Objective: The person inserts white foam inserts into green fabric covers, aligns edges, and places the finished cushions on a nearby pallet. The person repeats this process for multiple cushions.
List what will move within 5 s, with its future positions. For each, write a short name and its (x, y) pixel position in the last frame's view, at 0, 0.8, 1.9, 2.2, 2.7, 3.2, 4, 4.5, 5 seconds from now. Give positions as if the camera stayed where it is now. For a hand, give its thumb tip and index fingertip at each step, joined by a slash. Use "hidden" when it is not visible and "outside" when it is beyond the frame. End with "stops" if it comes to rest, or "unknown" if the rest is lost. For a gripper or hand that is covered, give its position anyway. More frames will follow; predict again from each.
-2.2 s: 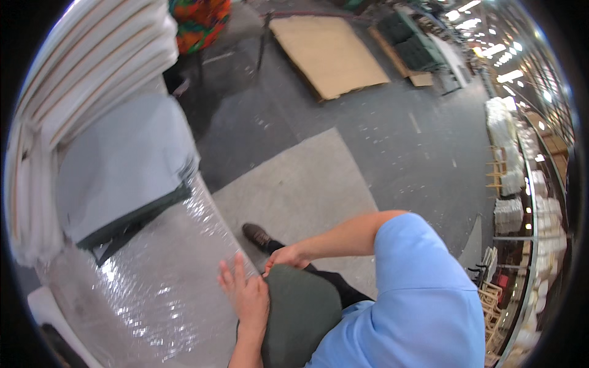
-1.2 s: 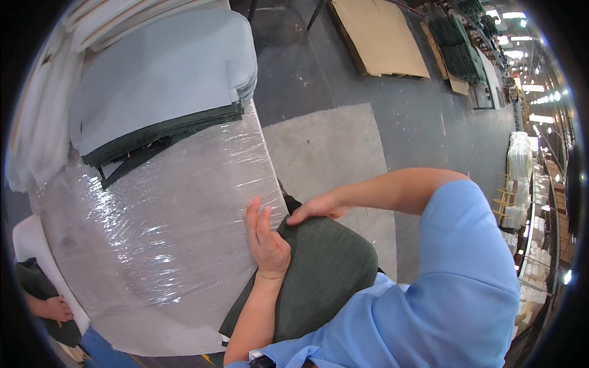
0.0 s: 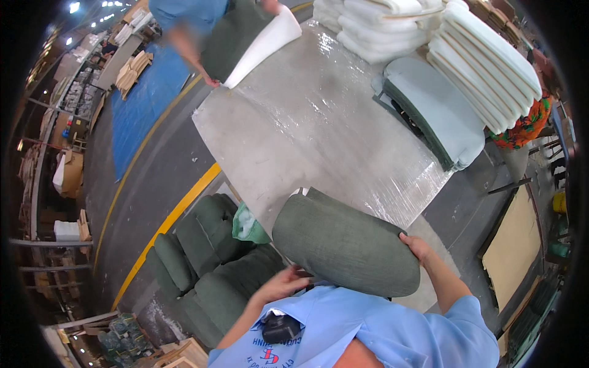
green fabric cushion with foam insert: (344, 247) (366, 228) (346, 244) (350, 243) (347, 250) (349, 251) (350, 254) (343, 248) (345, 288)
left hand: (301, 268)/(300, 255) (344, 250)/(336, 213) (337, 256)/(355, 225) (342, 251)/(360, 222) (407, 265)/(401, 258) (384, 266)/(387, 253) (388, 266)/(385, 262) (391, 248)/(383, 243) (385, 283)/(376, 278)
right hand: (400, 230)/(394, 240) (398, 244)/(411, 228) (361, 253)/(357, 248) (367, 254)/(359, 250) (358, 262)/(349, 263) (375, 260)/(371, 250) (379, 264)/(376, 255) (384, 251)/(380, 244) (385, 286)/(380, 279)

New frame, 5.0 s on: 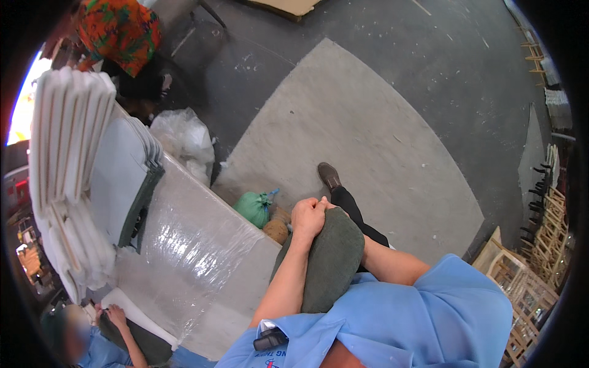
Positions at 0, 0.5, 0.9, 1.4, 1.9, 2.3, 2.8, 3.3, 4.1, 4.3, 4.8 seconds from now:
green fabric cushion with foam insert: (329, 260) (326, 260) (297, 266) (303, 263) (311, 250) (305, 243) (268, 254) (261, 255) (282, 266) (290, 271) (287, 281)
left hand: (323, 199)/(319, 210) (304, 206)/(305, 215) (297, 210)/(298, 221) (296, 206)/(296, 217) (294, 203)/(293, 215) (291, 196)/(297, 205) (249, 274)/(247, 269) (238, 284)/(236, 281) (259, 292)/(267, 294) (258, 296)/(266, 294) (254, 298)/(263, 300)
right hand: (327, 198)/(317, 211) (302, 214)/(306, 220) (298, 204)/(298, 216) (294, 209)/(298, 219) (328, 188)/(307, 201) (306, 175)/(302, 201) (228, 210)/(241, 218) (243, 244)/(240, 228) (232, 241)/(247, 237) (243, 237)/(260, 234) (231, 242)/(247, 242)

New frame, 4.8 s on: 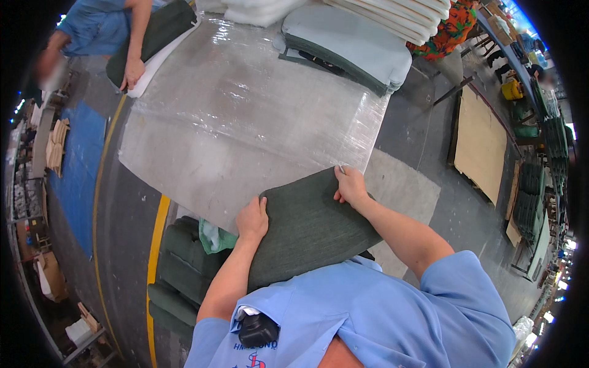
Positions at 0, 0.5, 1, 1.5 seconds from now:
left hand: (264, 198)/(258, 207) (258, 201)/(251, 195) (229, 244)/(246, 240) (219, 233)/(236, 225)
right hand: (336, 166)/(336, 180) (335, 166)/(334, 164) (382, 191)/(361, 200) (342, 218)/(333, 194)

